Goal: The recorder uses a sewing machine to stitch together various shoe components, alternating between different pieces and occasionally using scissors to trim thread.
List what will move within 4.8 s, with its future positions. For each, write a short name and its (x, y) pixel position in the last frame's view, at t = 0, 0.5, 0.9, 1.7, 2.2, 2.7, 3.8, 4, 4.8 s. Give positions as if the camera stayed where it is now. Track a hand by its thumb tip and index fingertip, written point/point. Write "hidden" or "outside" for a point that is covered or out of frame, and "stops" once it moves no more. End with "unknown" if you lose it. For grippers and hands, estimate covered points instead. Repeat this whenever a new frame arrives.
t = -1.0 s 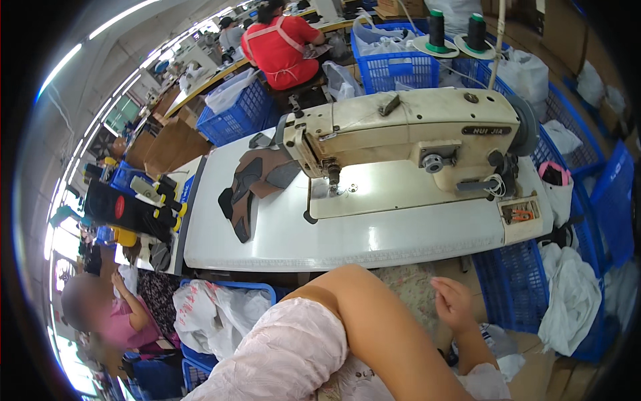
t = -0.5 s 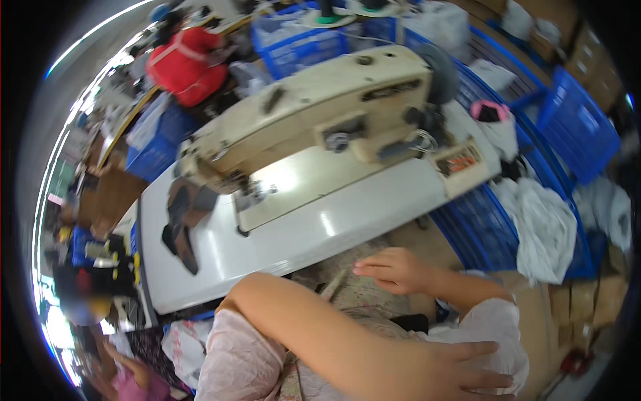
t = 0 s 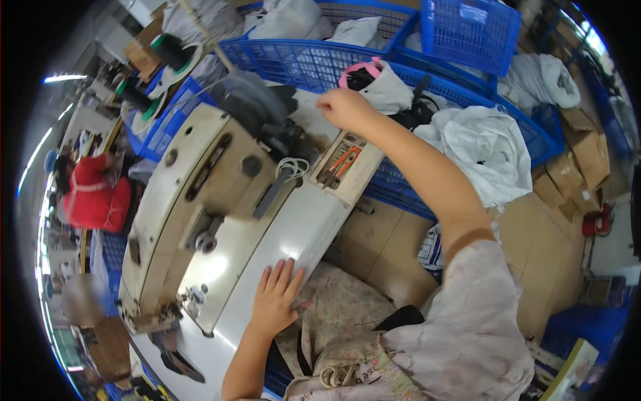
black fabric piece: (284, 99) (268, 106) (273, 96) (271, 322) outside outside (208, 338) (217, 323) (197, 351)
brown and black shoe upper: (172, 354) (172, 354) (172, 354) (172, 354) (162, 332) (187, 385) (241, 364) stops
left hand: (303, 300)/(304, 270) (296, 305)/(300, 278) (298, 302)/(301, 276) (252, 351)/(239, 335) outside/(193, 400) outside (207, 339)/(204, 330) (209, 319)/(206, 296) (187, 348)/(183, 331)
right hand: (321, 114)/(317, 111) (271, 120)/(280, 99) (273, 91)/(281, 89) (293, 320)/(285, 311) (185, 353)/(188, 338) (201, 369)/(187, 366) (257, 324)/(243, 302) (257, 326)/(246, 303) (243, 309)/(217, 288)

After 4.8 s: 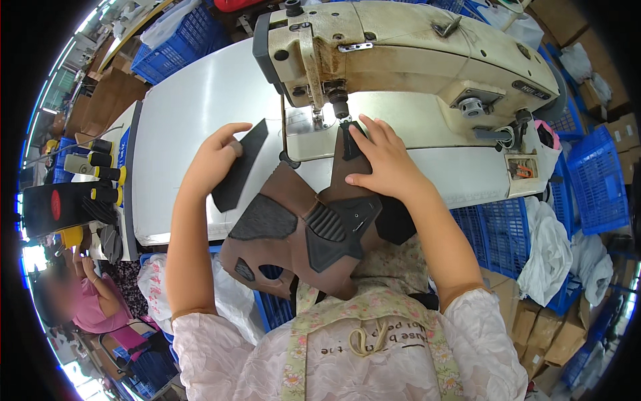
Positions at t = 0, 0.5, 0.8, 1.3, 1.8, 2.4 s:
black fabric piece: (241, 165) (310, 165) (318, 158) (318, 159) (317, 156) (314, 150)
left hand: (236, 152)/(250, 131) (299, 176)/(308, 154) (313, 172)/(318, 143) (314, 178)/(320, 150) stops
right hand: (353, 174)/(357, 132) (343, 191)/(347, 157) (337, 202)/(345, 161) (334, 209)/(343, 167) unknown

